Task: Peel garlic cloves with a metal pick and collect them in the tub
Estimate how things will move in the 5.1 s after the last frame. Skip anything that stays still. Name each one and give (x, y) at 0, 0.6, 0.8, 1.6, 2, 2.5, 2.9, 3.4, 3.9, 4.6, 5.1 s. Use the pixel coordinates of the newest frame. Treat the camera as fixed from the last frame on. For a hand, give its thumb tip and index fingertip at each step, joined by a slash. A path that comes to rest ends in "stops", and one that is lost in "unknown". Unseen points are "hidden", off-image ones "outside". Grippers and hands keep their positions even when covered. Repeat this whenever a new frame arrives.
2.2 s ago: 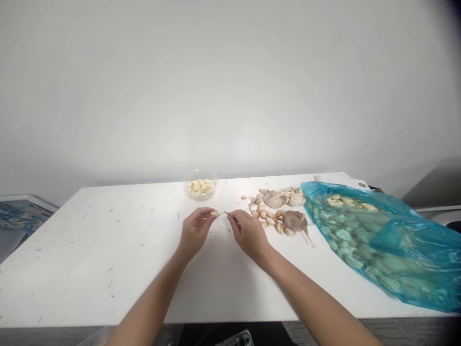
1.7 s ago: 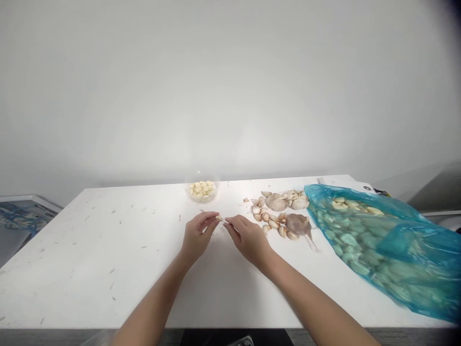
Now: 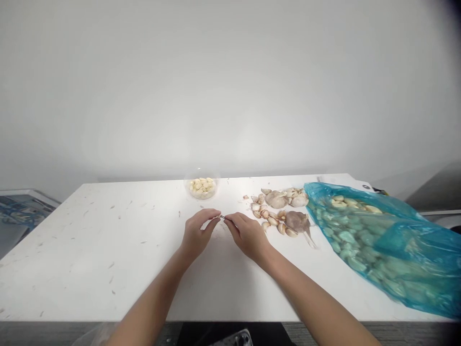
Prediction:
left hand: (217, 219)/(220, 215) (217, 220)/(221, 215) (217, 218)/(220, 213) (216, 216)/(217, 211) (215, 216)/(216, 211) (214, 215)/(212, 209) (216, 217)/(214, 214) (217, 217)/(216, 216) stops

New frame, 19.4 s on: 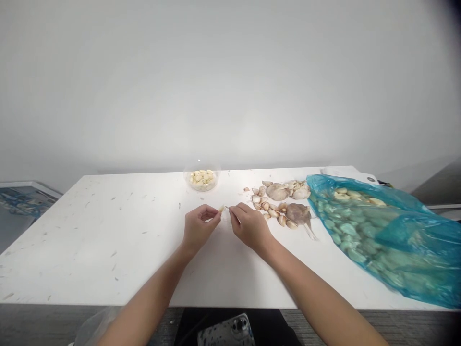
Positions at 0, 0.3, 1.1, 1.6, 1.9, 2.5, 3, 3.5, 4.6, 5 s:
right hand: (234, 213)/(230, 213) (236, 211)/(232, 212) (228, 215)/(223, 208) (229, 213)/(225, 207) (231, 212)/(226, 206) (230, 213)/(225, 208) (230, 212)/(225, 208) (230, 213)/(226, 209) (235, 206)/(230, 202) (234, 208)/(228, 204)

